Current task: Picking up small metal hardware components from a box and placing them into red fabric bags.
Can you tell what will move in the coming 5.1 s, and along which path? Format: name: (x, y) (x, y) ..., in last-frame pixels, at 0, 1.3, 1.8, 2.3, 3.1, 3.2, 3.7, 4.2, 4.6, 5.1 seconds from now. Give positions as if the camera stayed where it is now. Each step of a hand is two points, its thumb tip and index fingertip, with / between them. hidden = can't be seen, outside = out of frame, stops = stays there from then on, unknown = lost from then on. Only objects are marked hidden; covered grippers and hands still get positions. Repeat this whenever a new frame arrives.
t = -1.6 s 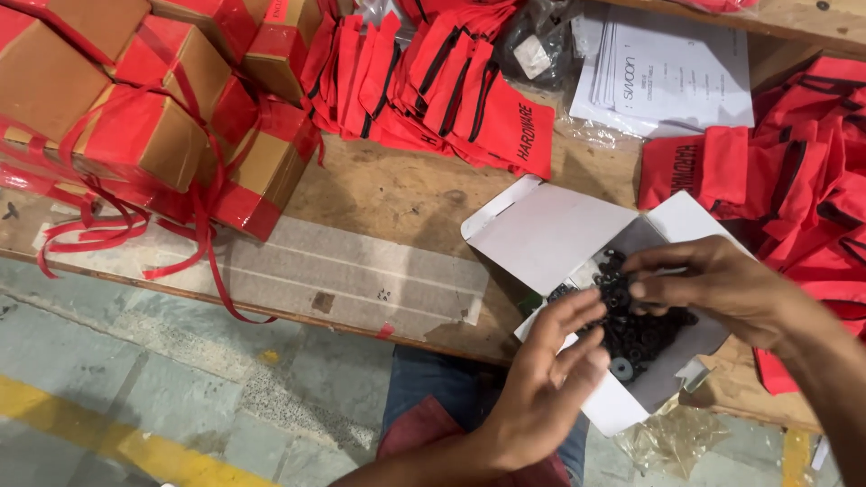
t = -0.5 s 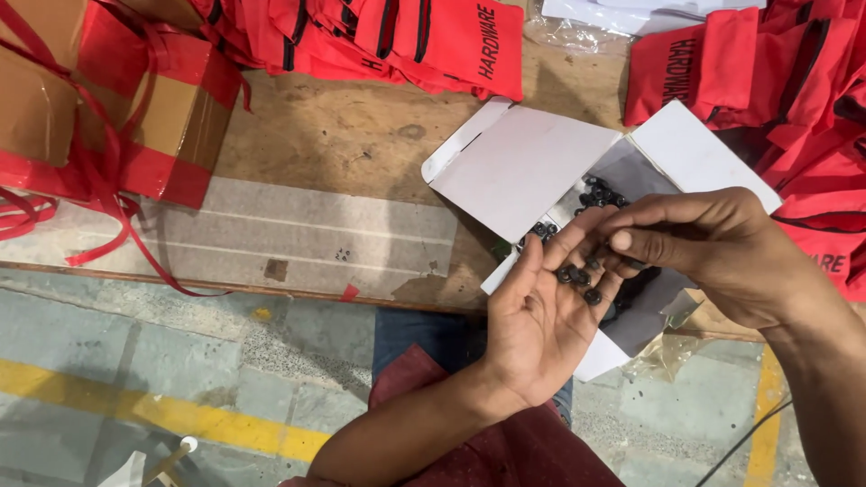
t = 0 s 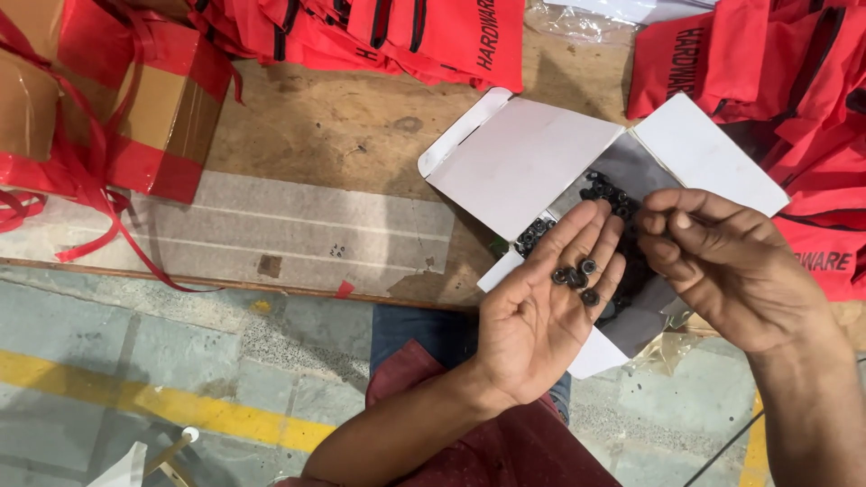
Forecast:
first handful of black nuts: (576, 279) (592, 295) (595, 288) (593, 286) (587, 286) (582, 283) (588, 281) stops
left hand: (541, 250)/(592, 205) (589, 260)/(609, 219) (575, 250)/(620, 218) (571, 264)/(615, 214) (558, 252)/(612, 218) (552, 253)/(606, 217) (549, 247)/(606, 214) stops
right hand: (682, 218)/(653, 204) (695, 239)/(659, 221) (723, 238)/(674, 226) (724, 249)/(683, 229) (790, 221)/(655, 226) (827, 223)/(657, 220) (847, 237)/(673, 216) (850, 241)/(684, 215) (862, 245)/(686, 211) (864, 250)/(684, 201)

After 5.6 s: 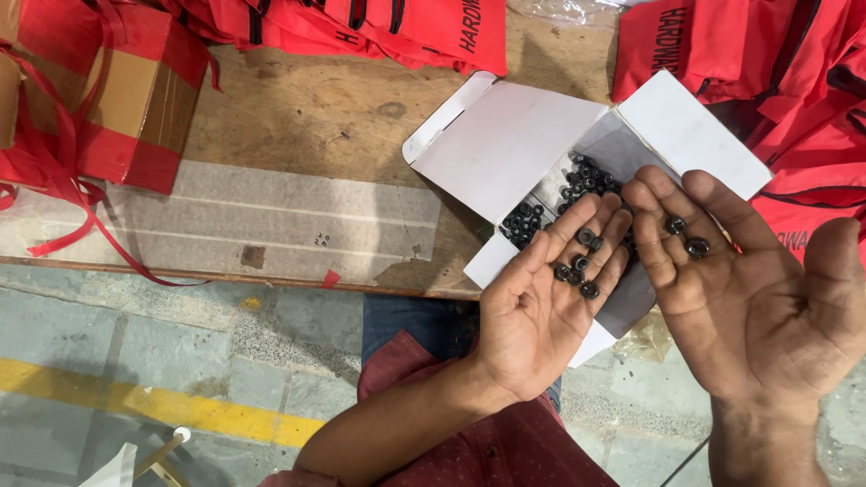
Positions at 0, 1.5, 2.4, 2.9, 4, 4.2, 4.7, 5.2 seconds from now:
first handful of black nuts: (578, 268) hidden (640, 252) (613, 270) (609, 279) (609, 274) (635, 252) (636, 242)
left hand: (536, 231)/(597, 195) (737, 258)/(750, 238) outside outside outside outside outside outside
right hand: (855, 227)/(675, 182) (701, 252)/(656, 222) (660, 225)/(642, 224) (632, 247)/(614, 249) (625, 248)/(612, 259) (627, 244)/(613, 253) (656, 230)/(635, 229) (659, 219)/(634, 218)

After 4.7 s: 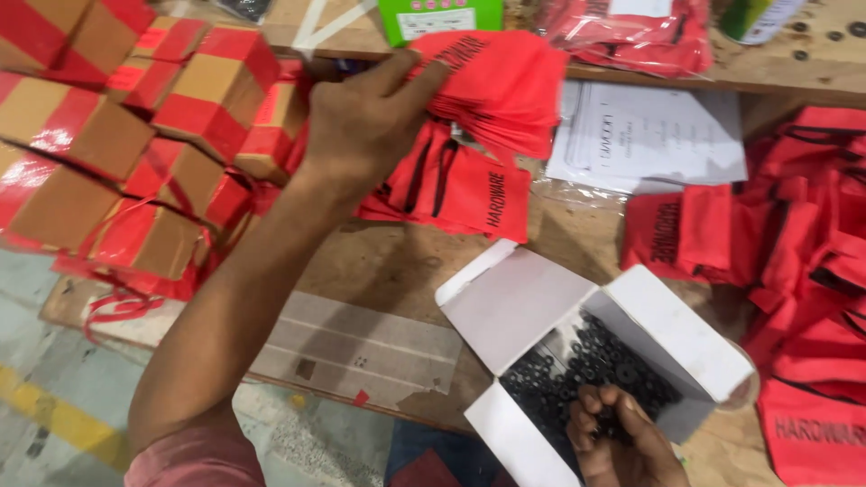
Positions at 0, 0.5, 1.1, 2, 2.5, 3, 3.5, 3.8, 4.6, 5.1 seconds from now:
stack of flat red fabric bags: (494, 89) (649, 113) (465, 312) stops
red fabric hardware bag: hidden hidden (621, 104) (641, 132) (422, 401) outside outside outside outside outside
left hand: (422, 96)/(442, 65) (584, 162)/(605, 114) (604, 138)/(587, 128) (596, 87)/(630, 46) (375, 381)/(373, 280) outside/(246, 450) outside outside outside outside
right hand: (631, 403)/(609, 399) (625, 395)/(600, 390) (618, 393)/(593, 393) (627, 390)/(601, 384) (515, 484)/(489, 457) outside outside outside outside outside

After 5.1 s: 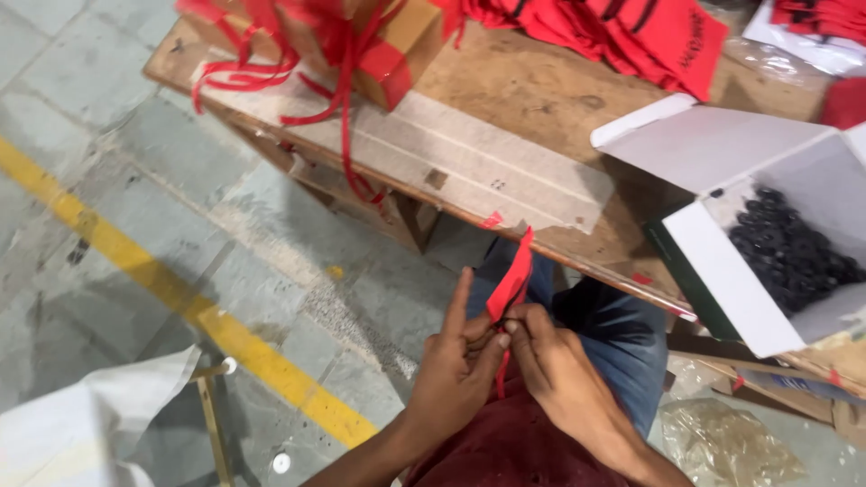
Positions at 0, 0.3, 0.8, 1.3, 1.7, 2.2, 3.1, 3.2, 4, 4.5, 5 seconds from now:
red fabric hardware bag: (511, 287) (519, 284) (502, 315) (469, 292) (458, 294) (487, 296) (503, 301) (521, 316) outside (724, 30) (752, 38)
left hand: (496, 338)/(463, 269) (488, 340)/(459, 271) (486, 329)/(480, 297) (481, 321)/(477, 308) (483, 330)/(487, 306) (490, 330)/(490, 292) (484, 328)/(492, 294) (497, 351)/(510, 310) outside (701, 56)/(680, 20) (646, 147)/(639, 106)
right hand: (514, 330)/(510, 323) (522, 325)/(524, 318) (546, 302)/(541, 305) (542, 308)/(510, 311) (532, 316)/(506, 314) (546, 298)/(521, 304) (547, 323)/(552, 282) (533, 335)/(532, 290) (588, 340)/(610, 301) (618, 362)/(616, 341) (824, 237)/(825, 202)

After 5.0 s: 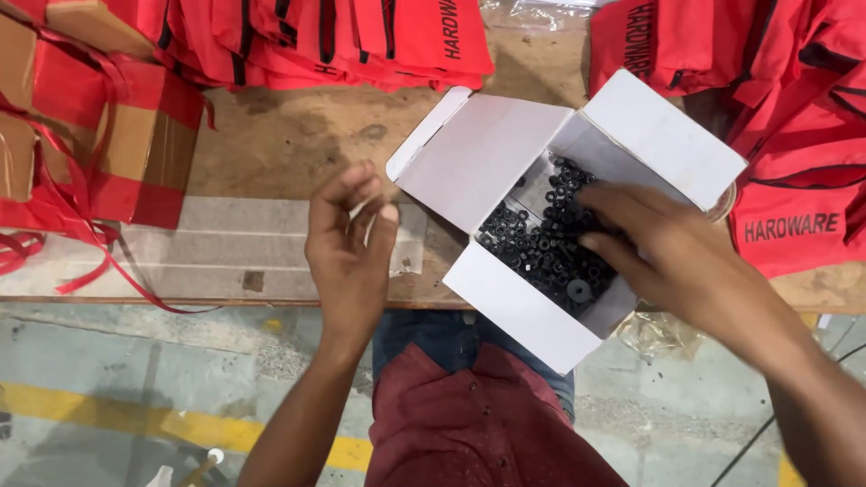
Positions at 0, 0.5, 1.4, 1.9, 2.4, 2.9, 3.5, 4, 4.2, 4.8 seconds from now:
second handful of black nuts: hidden hidden hidden hidden hidden (536, 245) (491, 251) stops
left hand: (389, 212)/(358, 171) (458, 282)/(452, 255) (462, 296)/(466, 283) (465, 300)/(472, 278) (464, 294)/(470, 276) (477, 250)/(506, 209) (445, 235)/(508, 211) (443, 230)/(517, 212) stops
right hand: (591, 247)/(586, 199) (514, 266)/(493, 213) (583, 296)/(537, 225) (574, 206)/(558, 177) (554, 251)/(550, 224) (562, 260)/(537, 220) (577, 242)/(568, 225) (570, 232)/(558, 199) (595, 243)/(569, 221) (590, 234)/(578, 219)

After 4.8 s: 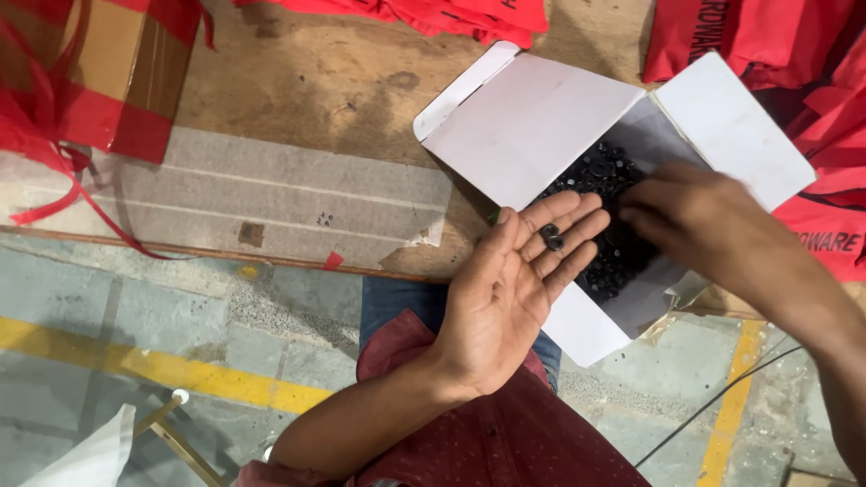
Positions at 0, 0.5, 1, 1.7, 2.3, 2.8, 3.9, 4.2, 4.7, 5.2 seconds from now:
second handful of black nuts: (551, 237) (564, 235) (552, 232) (556, 238) (560, 244) (569, 250) stops
right hand: (636, 226)/(624, 207) (668, 187)/(655, 157) (629, 219)/(610, 194) (623, 222)/(610, 201) (640, 217)/(629, 193) (660, 207)/(643, 175) (643, 258)/(622, 230) (651, 233)/(632, 199) (638, 234)/(619, 217) (616, 219)/(612, 211)

